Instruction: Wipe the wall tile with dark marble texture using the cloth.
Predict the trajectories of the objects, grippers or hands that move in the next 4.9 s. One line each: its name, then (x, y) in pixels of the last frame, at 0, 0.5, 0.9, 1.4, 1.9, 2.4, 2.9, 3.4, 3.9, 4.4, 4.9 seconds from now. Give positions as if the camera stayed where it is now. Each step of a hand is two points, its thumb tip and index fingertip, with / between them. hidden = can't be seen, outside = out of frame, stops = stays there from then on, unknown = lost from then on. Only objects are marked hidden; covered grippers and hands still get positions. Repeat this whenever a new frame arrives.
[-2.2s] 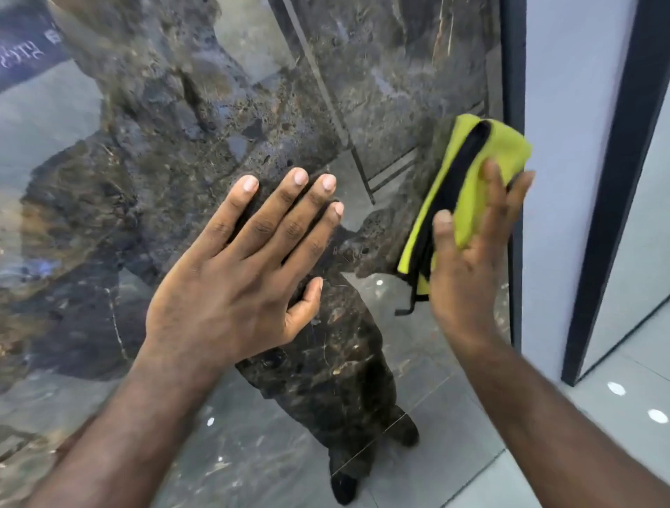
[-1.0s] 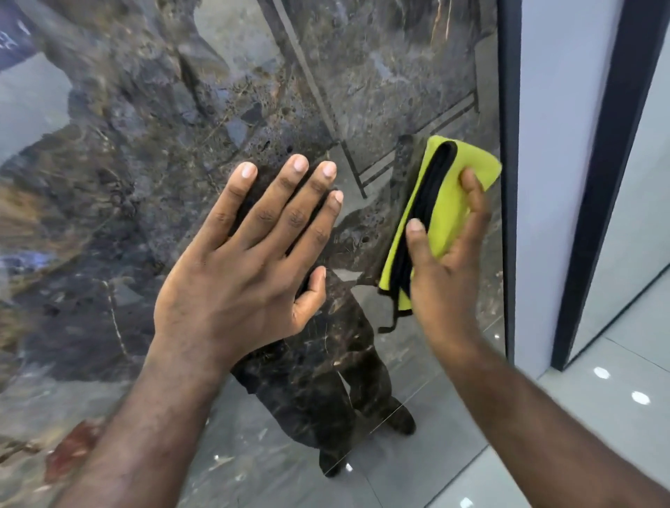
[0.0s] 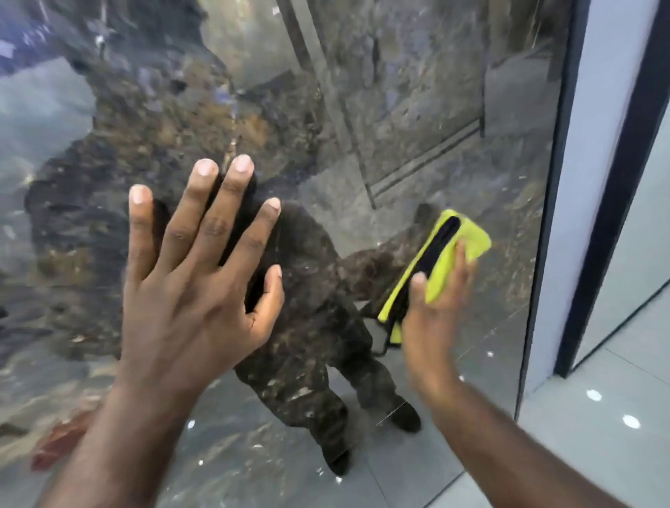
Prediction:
yellow-green cloth with black trim: (437, 267) (353, 258) (366, 287) (362, 307) (274, 304) (222, 311) (301, 308) (297, 395) (224, 423) (135, 403) (5, 465)
left hand: (259, 259)/(255, 197) (236, 276)/(226, 209) (236, 275)/(225, 211) (234, 273)/(225, 215) (109, 362)/(92, 303) (11, 431)/outside (22, 427)/outside (30, 422)/outside (32, 419)/outside outside outside
right hand: (404, 271)/(444, 230) (327, 276)/(367, 226) (346, 295)/(389, 259) (341, 304)/(384, 267) (259, 327)/(287, 281) (215, 339)/(239, 292) (276, 316)/(328, 279) (264, 389)/(316, 363) (201, 430)/(250, 392) (121, 421)/(148, 377) outside/(7, 414)

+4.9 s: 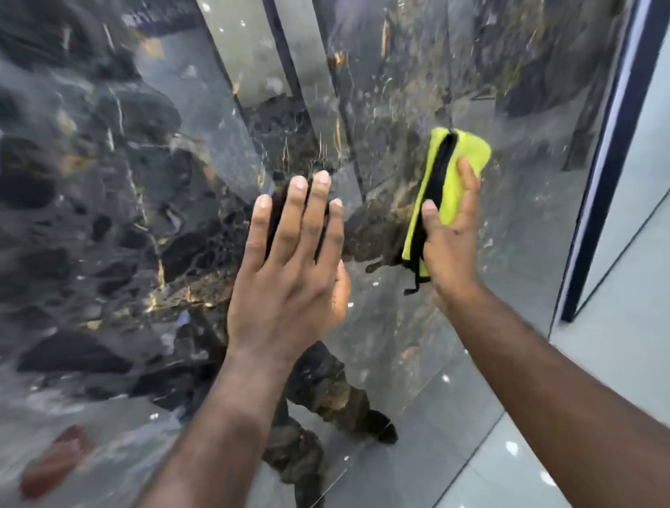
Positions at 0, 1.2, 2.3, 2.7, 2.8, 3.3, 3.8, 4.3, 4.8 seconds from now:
yellow-green cloth with black trim: (447, 194) (459, 279) (336, 228) (397, 227) (409, 279) (389, 329) (359, 366) (254, 370) (253, 392)
left hand: (327, 253)/(324, 195) (336, 270)/(341, 216) (159, 371)/(146, 309) (221, 337)/(208, 283) (240, 347)/(236, 290) (254, 354)/(258, 300) (253, 357)/(256, 303) (64, 444)/(46, 376) (0, 495)/outside
right hand: (422, 200)/(456, 158) (447, 281)/(478, 265) (330, 259)/(358, 219) (385, 256)/(412, 225) (394, 281)/(426, 255) (385, 342)/(415, 319) (360, 359)/(387, 344) (250, 378)/(275, 336) (237, 385)/(275, 347)

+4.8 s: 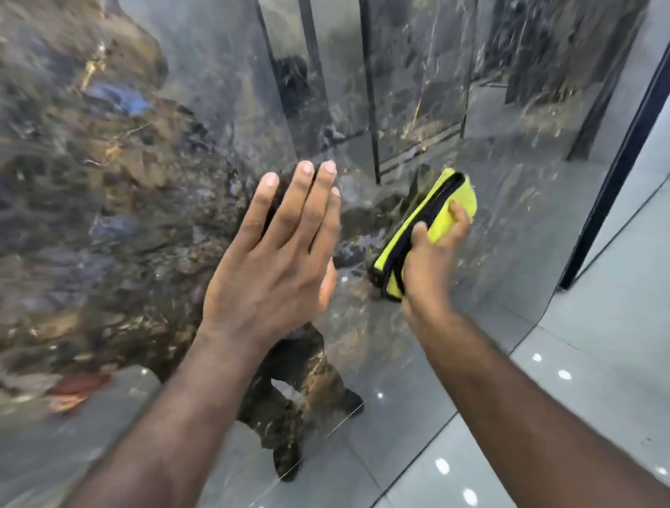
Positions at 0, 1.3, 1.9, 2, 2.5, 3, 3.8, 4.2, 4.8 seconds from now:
yellow-green cloth with black trim: (427, 230) (438, 265) (393, 238) (373, 215) (304, 283) (347, 364) (312, 321) (215, 355) (168, 392)
left hand: (317, 242)/(320, 178) (335, 276)/(351, 226) (210, 304)/(206, 244) (178, 316)/(171, 253) (182, 350)/(183, 285) (199, 356)/(205, 293) (103, 408)/(83, 341) outside outside
right hand: (420, 222)/(448, 197) (419, 268)/(447, 246) (367, 245)/(399, 211) (344, 228)/(380, 187) (288, 312)/(325, 270) (330, 355)/(376, 337) (296, 331)/(338, 293) (189, 362)/(240, 312) (152, 424)/(190, 374)

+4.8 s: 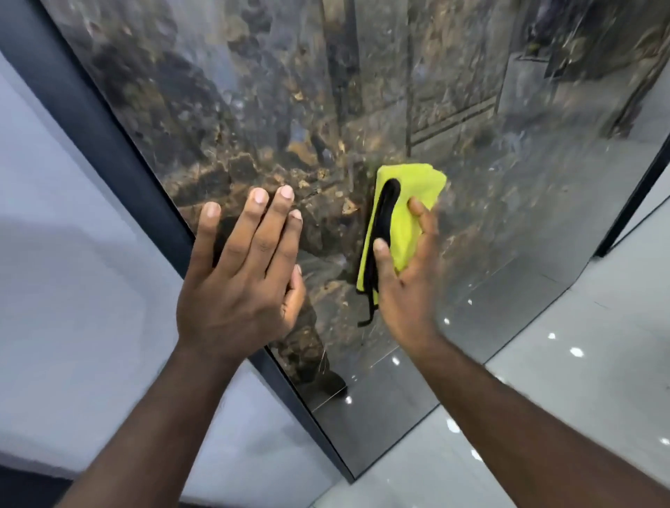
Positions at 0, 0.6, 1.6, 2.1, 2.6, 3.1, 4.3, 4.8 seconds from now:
yellow-green cloth with black trim: (399, 220) (410, 295) (259, 279) (326, 372) (328, 382) (342, 397) (378, 300) (384, 302)
left hand: (283, 260)/(277, 207) (313, 296)/(324, 250) (163, 314)/(159, 258) (242, 334)/(270, 303) (276, 341)/(294, 313) (278, 343)/(293, 317) (301, 286)/(308, 233) (332, 278)/(337, 239)
right hand: (385, 243)/(417, 207) (406, 299)/(436, 283) (237, 312)/(270, 270) (312, 365)/(347, 351) (327, 388)/(351, 376) (358, 376)/(374, 374) (371, 295)/(403, 278) (374, 307)/(406, 295)

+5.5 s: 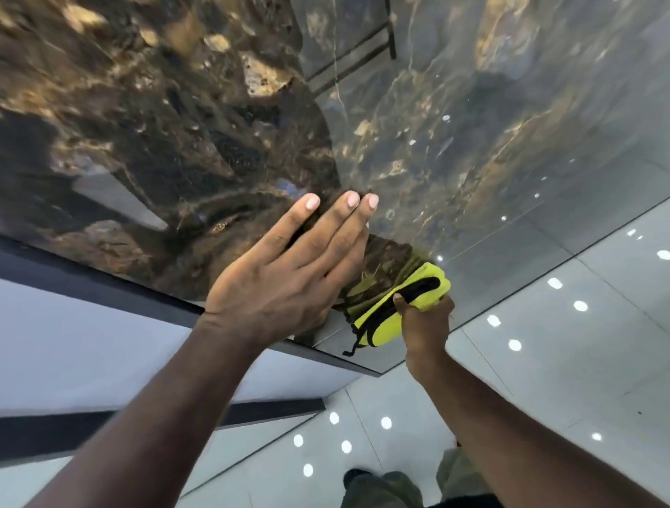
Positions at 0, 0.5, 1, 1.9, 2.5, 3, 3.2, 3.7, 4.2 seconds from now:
yellow-green cloth with black trim: (403, 303) (422, 280) (475, 203) (485, 199) (476, 252) (483, 252) (501, 234) (543, 85) (598, 93)
left hand: (338, 255)/(360, 204) (339, 254)/(357, 205) (328, 249)/(352, 184) (375, 184)/(380, 110) (409, 198)/(424, 141) (412, 202)/(424, 150) (415, 202)/(428, 147) (410, 185)/(426, 117) (464, 128)/(502, 39)
right hand: (384, 299)/(416, 298) (422, 272)/(438, 276) (469, 185)/(534, 171) (483, 173)/(555, 153) (482, 242)/(515, 244) (498, 232)/(519, 240) (517, 216)/(539, 224) (541, 82)/(624, 45) (603, 67)/(669, 50)

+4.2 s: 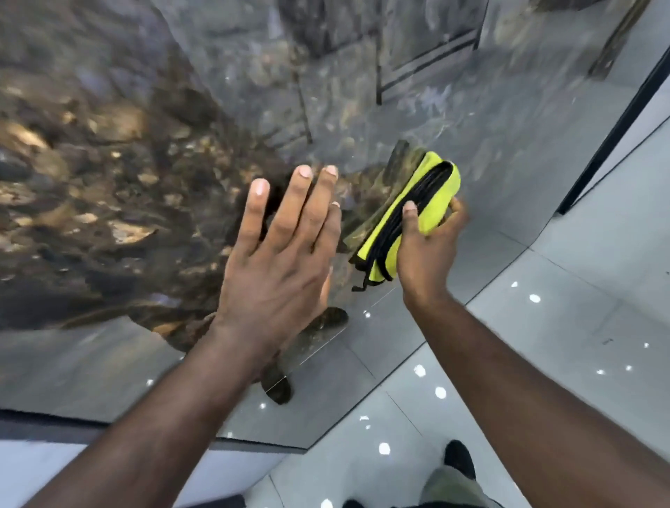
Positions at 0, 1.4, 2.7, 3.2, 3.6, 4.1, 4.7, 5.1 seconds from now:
yellow-green cloth with black trim: (409, 215) (403, 285) (452, 181) (446, 157) (463, 195) (444, 249) (460, 235) (480, 193)
left hand: (313, 245)/(327, 193) (354, 244)/(370, 200) (351, 244)/(359, 192) (380, 211)/(392, 160) (402, 198)/(422, 155) (405, 207)/(424, 169) (406, 209)/(423, 171) (409, 206)/(430, 158)
right hand: (406, 202)/(443, 192) (406, 277)/(425, 281) (446, 161)/(487, 155) (443, 159)/(483, 141) (462, 196)/(488, 190) (447, 248)/(468, 246) (465, 232)/(482, 233) (487, 180)/(504, 185)

